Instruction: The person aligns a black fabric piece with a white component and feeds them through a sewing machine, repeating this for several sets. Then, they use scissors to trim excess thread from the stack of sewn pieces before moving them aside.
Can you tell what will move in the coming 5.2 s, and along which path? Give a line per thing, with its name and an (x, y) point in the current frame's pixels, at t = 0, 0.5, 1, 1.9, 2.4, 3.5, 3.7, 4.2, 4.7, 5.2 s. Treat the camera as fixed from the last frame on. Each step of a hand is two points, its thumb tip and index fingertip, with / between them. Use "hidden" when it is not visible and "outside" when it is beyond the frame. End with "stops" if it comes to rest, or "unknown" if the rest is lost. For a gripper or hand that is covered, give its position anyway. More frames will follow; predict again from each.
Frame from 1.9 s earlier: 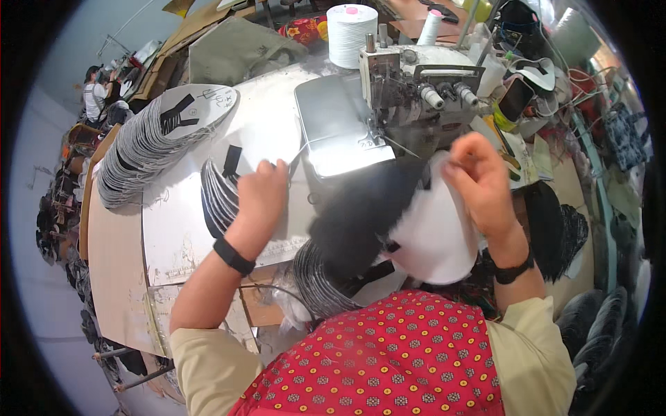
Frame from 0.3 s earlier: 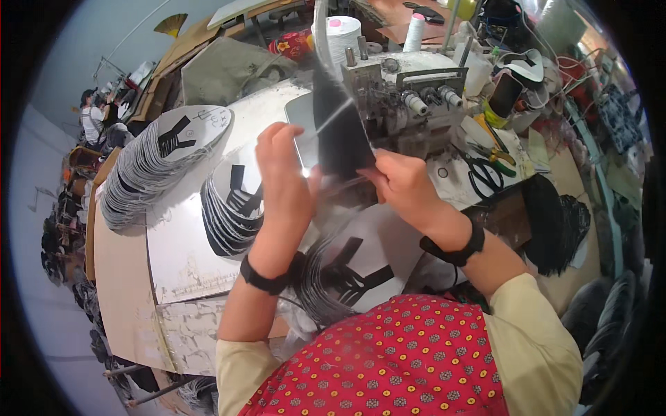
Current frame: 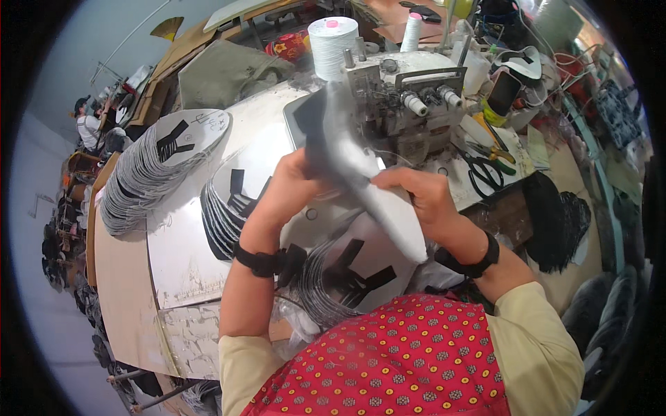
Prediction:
black and white fabric shoe upper: (354, 166) (308, 139) (310, 146) (257, 154) (257, 154) (257, 154) (257, 154) (257, 154) hidden hidden
black and white fabric shoe upper: (373, 255) (373, 255) (373, 255) (337, 174) (318, 161) (358, 171) (320, 166) (320, 175) (288, 99) (260, 120)
left hand: (327, 177)/(329, 158) (255, 134)/(268, 141) (330, 182)/(324, 171) (286, 174)/(291, 170) (282, 165)/(289, 185) (326, 170)/(329, 158) (272, 150)/(290, 158) (299, 203)/(310, 222) (304, 147)/(255, 116) (292, 166)/(282, 142)
right hand: (387, 199)/(380, 185) (372, 183)/(371, 175) (374, 230)/(366, 211) (382, 155)/(372, 153) (374, 190)/(371, 169) (390, 197)/(385, 183) (394, 207)/(383, 198) (382, 181)/(379, 166) (362, 247)/(351, 221) (365, 241)/(363, 237)

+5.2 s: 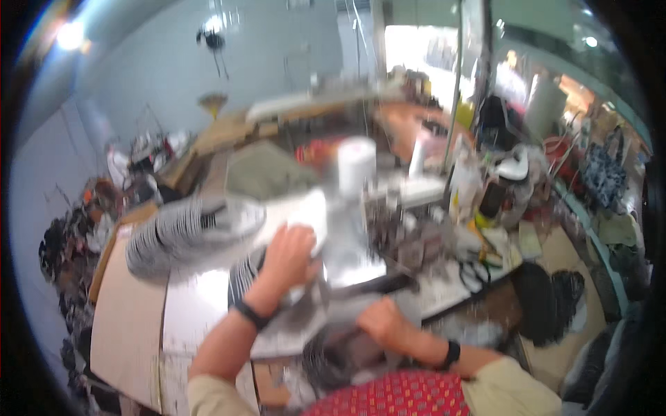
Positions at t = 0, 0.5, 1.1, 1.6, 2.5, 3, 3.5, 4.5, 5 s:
black and white fabric shoe upper: (300, 224) (277, 269) stops
black and white fabric shoe upper: (375, 341) (375, 341) (397, 320) (482, 290) (338, 260) (335, 274) (360, 245) (344, 251) (334, 273)
stack of fabric shoe uppers: (349, 348) (349, 348) (369, 344) (356, 344) (350, 338) stops
left hand: (314, 263)/(310, 243) (294, 300)/(292, 289) (346, 358)/(332, 327) (317, 357)/(306, 340) (318, 231)/(316, 234) (342, 300)/(345, 309) (327, 269)/(326, 245) (304, 232)/(311, 238) (356, 308)/(358, 312)
right hand: (366, 329)/(365, 325) (380, 327)/(374, 322) (406, 308)/(402, 300) (509, 187)/(497, 161) (369, 277)/(366, 276) (382, 281)/(378, 269) (378, 284)/(376, 278) (376, 289)/(372, 282) (386, 291)/(388, 278)

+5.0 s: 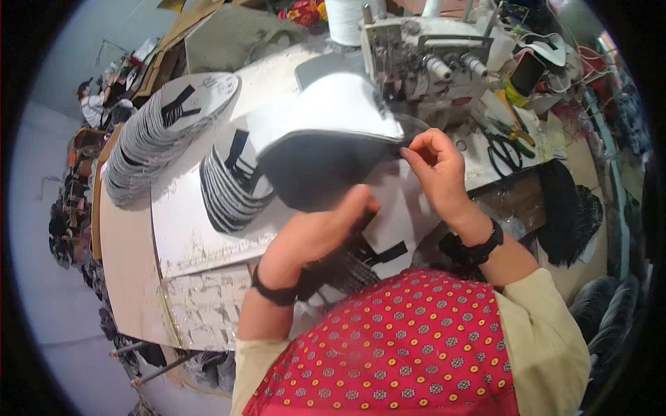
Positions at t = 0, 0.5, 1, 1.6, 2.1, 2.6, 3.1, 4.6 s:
black and white fabric shoe upper: (328, 140) (294, 86) (242, 137) (242, 137) (242, 137) (242, 137) (242, 137) hidden
black and white fabric shoe upper: (395, 220) (395, 220) (394, 222) (364, 158) (326, 105) (334, 118) (364, 70) (313, 81)
black and white fabric shoe upper: hidden hidden hidden (388, 232) (388, 232) (388, 232) (388, 232) (384, 218)
left hand: (366, 189)/(369, 191) (310, 112)/(325, 89) (324, 173)/(315, 158) (307, 153)/(315, 148) (275, 96)/(276, 102) (352, 162)/(364, 140) (331, 131)/(321, 90) (313, 89)/(245, 67)
right hand: (403, 162)/(406, 144) (377, 211)/(368, 185) (379, 205)/(373, 183) (399, 137)/(388, 135) (374, 156)/(373, 142) (390, 154)/(392, 139) (389, 141)/(384, 126) (376, 204)/(367, 180)

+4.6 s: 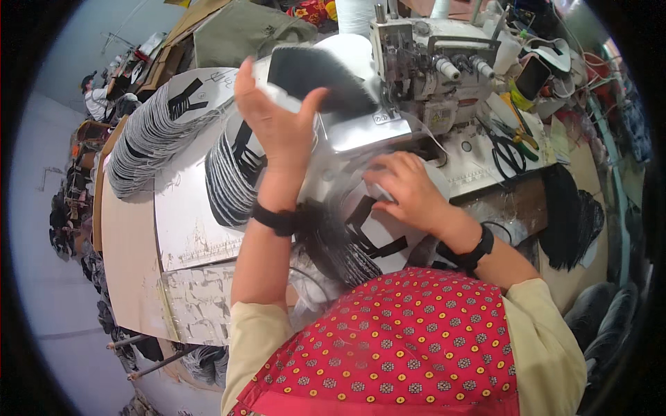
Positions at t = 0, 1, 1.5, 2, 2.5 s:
black and white fabric shoe upper: (325, 78) (268, 113) stops
black and white fabric shoe upper: (390, 216) (353, 108) (350, 116) (369, 71) (385, 136)
left hand: (322, 87)/(255, 63) (301, 93)/(312, 82) (346, 166)/(352, 189) (327, 141)/(324, 114) (346, 131)/(344, 127)
right hand: (381, 203)/(373, 179) (395, 140)/(392, 136) (409, 143)/(405, 129) (398, 151)/(396, 139) (418, 169)/(413, 154)

